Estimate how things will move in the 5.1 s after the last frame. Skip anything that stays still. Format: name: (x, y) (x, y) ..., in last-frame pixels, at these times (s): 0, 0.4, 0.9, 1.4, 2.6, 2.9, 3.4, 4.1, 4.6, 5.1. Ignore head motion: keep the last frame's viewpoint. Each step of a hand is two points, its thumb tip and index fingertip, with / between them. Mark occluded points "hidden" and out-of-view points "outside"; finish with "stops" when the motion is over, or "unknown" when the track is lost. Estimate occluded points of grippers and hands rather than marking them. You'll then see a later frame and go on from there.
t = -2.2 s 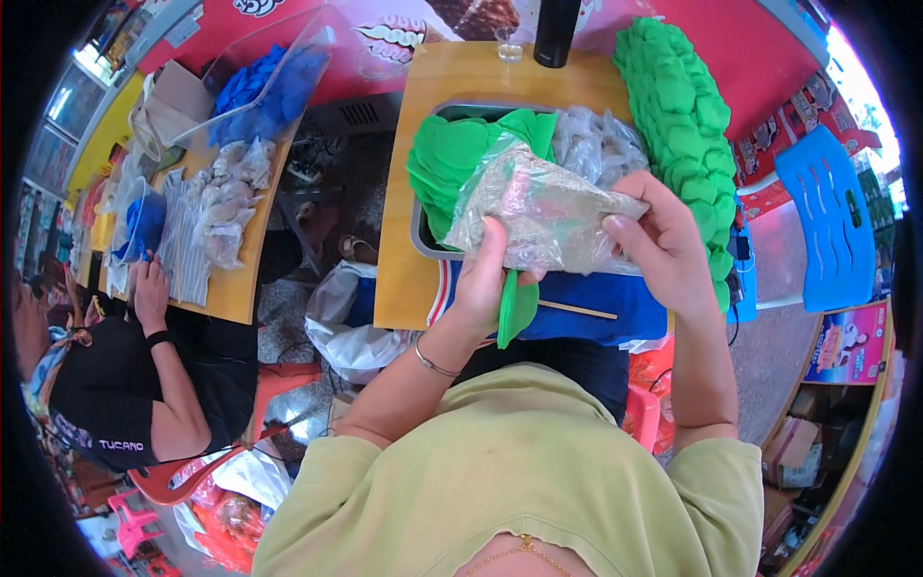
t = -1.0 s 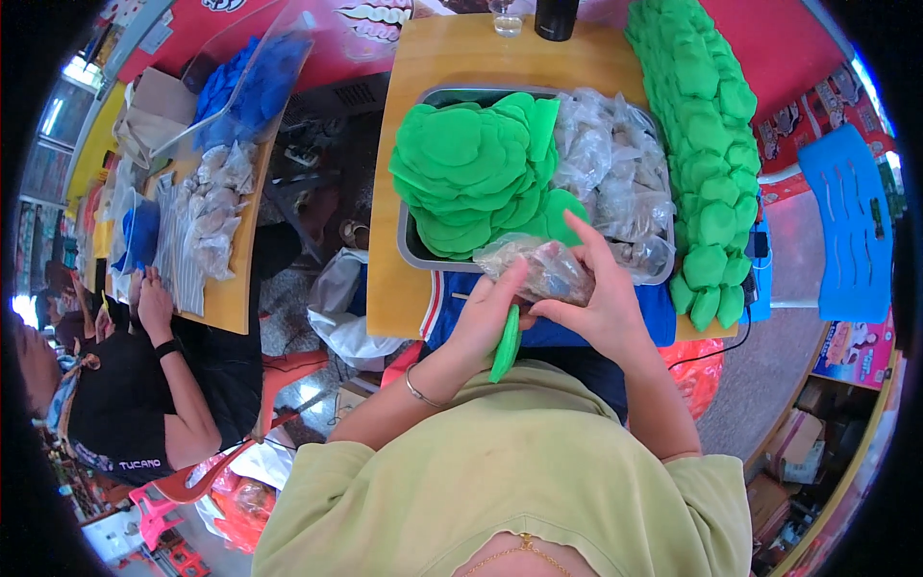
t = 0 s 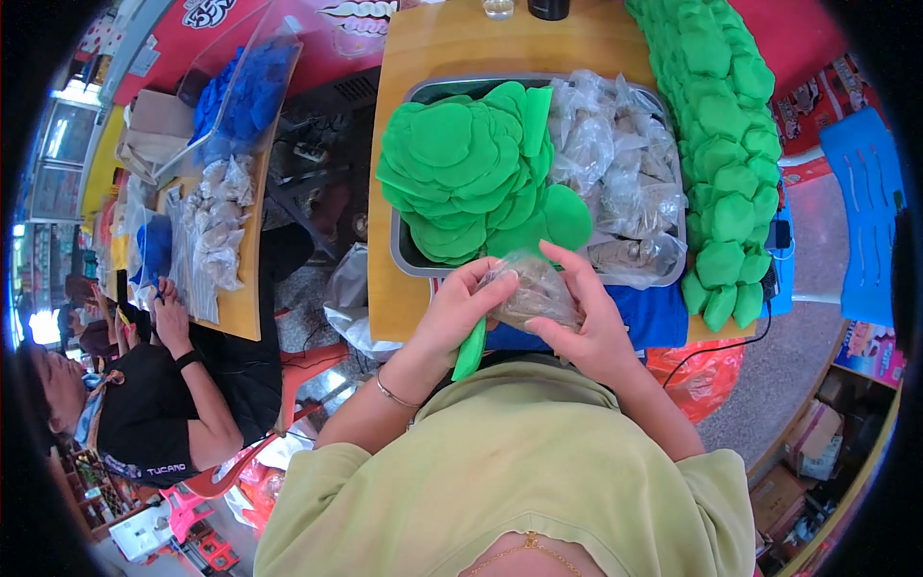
clear plastic bag of beige filling: (537, 291) (538, 293) (586, 280) (593, 276) (569, 260) (565, 260) (557, 276) (563, 286) (564, 301) (565, 316)
round green fabric pouch: (470, 349) (481, 352) (498, 294) (495, 276) (505, 283) (500, 283) (511, 303) (521, 317) stops
left hand: (514, 273)/(518, 273) (518, 269)/(527, 258) (486, 265)/(506, 254) (476, 252)/(491, 242) (509, 274)/(515, 250) (520, 289)/(525, 269) (531, 306)/(533, 283) (529, 300)/(538, 300) (527, 298)/(528, 295) (528, 293)/(530, 292)
right hand: (537, 320)/(552, 244) (543, 312)/(549, 259) (603, 284)/(585, 256) (590, 259)/(581, 236) (553, 284)/(577, 248) (548, 287)/(563, 246) (546, 297)/(548, 270) (554, 309)/(556, 274) (551, 327)/(558, 305) (554, 320)/(549, 289)

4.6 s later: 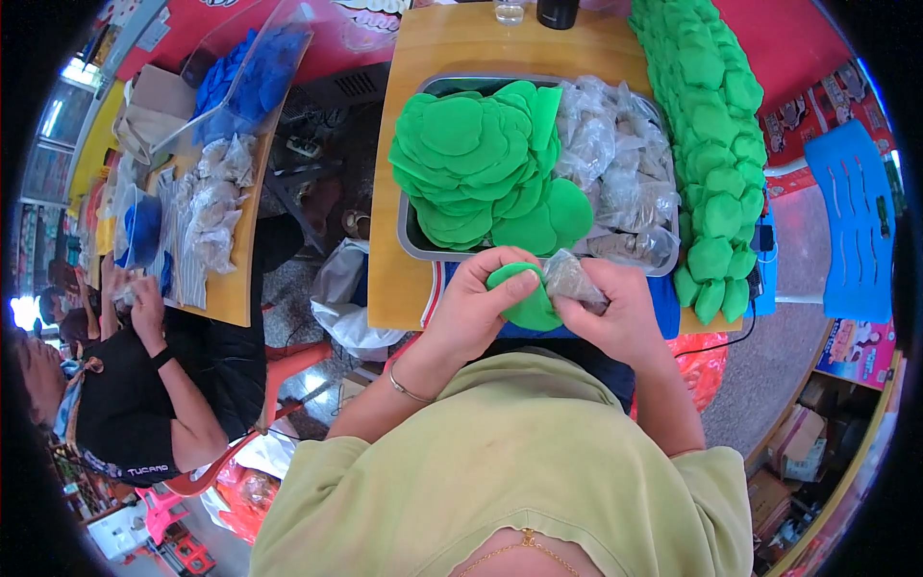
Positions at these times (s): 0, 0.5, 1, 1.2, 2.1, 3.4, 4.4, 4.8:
clear plastic bag of beige filling: (573, 281) (574, 295) (583, 301) (579, 305) (579, 303) (580, 294) (582, 296) (588, 293)
left hand: (540, 275)/(540, 274) (539, 272)/(540, 272) (537, 267)/(549, 266) (541, 271)/(553, 271) (545, 259)/(555, 258) (549, 287)/(552, 261) (551, 290)/(549, 288) (557, 295)/(557, 272)
right hand: (560, 306)/(566, 286) (563, 300)/(561, 268) (573, 296)/(571, 280) (569, 303)/(567, 291) (560, 294)/(556, 280) (570, 291)/(570, 273) (567, 305)/(569, 293) (573, 299)/(571, 274)

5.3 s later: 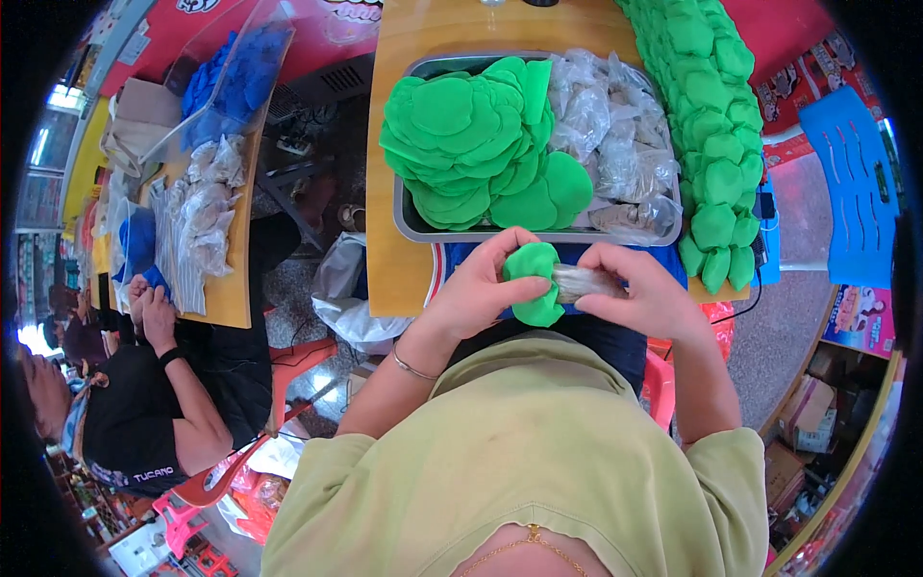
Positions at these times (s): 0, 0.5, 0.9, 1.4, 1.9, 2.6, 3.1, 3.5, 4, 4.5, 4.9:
clear plastic bag of beige filling: (586, 284) (583, 268) (592, 252) (586, 235) (593, 267) (571, 289) (577, 284) (602, 230) (604, 175) (592, 145) (580, 120)
round green fabric pouch: (534, 283) (544, 276) (550, 249) (547, 236) (566, 288) (547, 294) (545, 286) (552, 246) (554, 215) (542, 194) (541, 185)
left hand: (551, 283)/(547, 252) (549, 255)/(554, 254) (563, 272)/(549, 253) (561, 268)/(557, 255) (575, 298)/(573, 287) (533, 288)/(535, 273) (535, 288)/(536, 274) (546, 245)/(546, 227) (536, 198)/(556, 190) (514, 167)/(538, 164) (518, 170)/(544, 150)
right hand: (589, 301)/(587, 265) (575, 272)/(581, 249) (580, 254)/(586, 235) (576, 233)/(583, 219) (588, 272)/(586, 254) (570, 294)/(560, 274) (582, 290)/(563, 263) (600, 246)/(590, 195) (615, 196)/(584, 129) (630, 154)/(579, 106) (620, 105)/(576, 43)

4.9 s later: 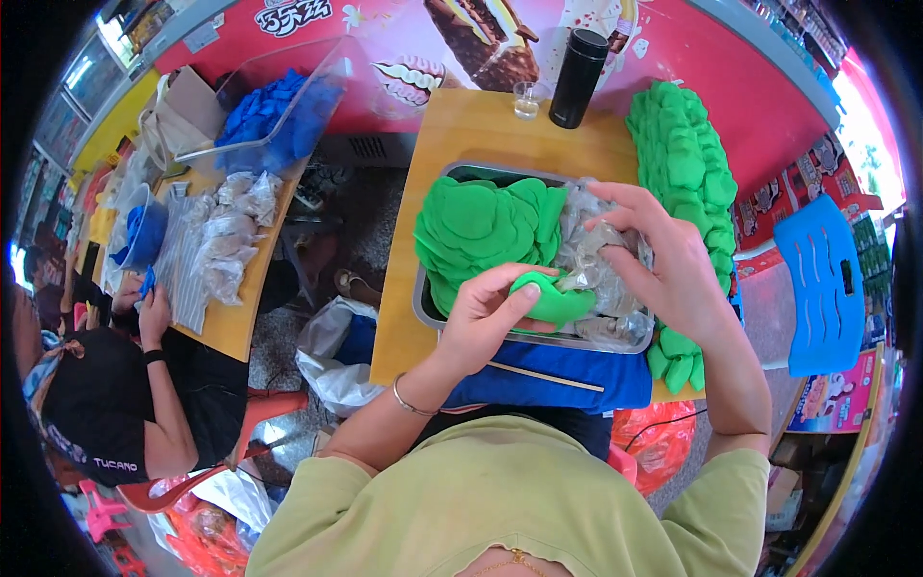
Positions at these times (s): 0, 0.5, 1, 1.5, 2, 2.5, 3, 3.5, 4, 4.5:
clear plastic bag of beige filling: (593, 257) (598, 283) (598, 294) (599, 307) (592, 322) (598, 316) (583, 324) (567, 333) (580, 333) (565, 359)
round green fabric pouch: (552, 299) (554, 302) (556, 305) (550, 297) (557, 302) (549, 305) (544, 295) (533, 303) (544, 329) (529, 361)
left hand: (539, 285)/(558, 271) (539, 284)/(563, 274) (543, 281)/(570, 267) (544, 281)/(566, 263) (552, 292)/(574, 273) (553, 294)/(565, 289) (562, 301)/(563, 272) (544, 291)/(545, 277) (552, 307)/(560, 297) (549, 368)/(544, 331)
right hand: (622, 248)/(602, 201) (588, 297)/(581, 242) (587, 303)/(589, 270) (588, 310)/(586, 287) (592, 308)/(586, 298) (582, 312)/(586, 303) (580, 313)/(568, 298) (568, 354)/(564, 302) (572, 335)/(578, 311) (557, 359)/(573, 343)

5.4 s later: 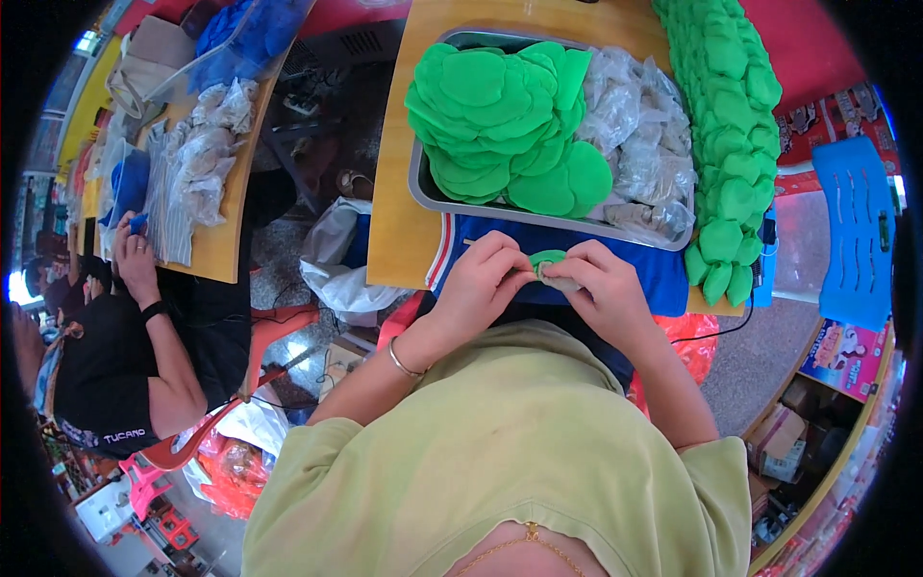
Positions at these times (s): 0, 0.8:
clear plastic bag of beige filling: (562, 281) (543, 270)

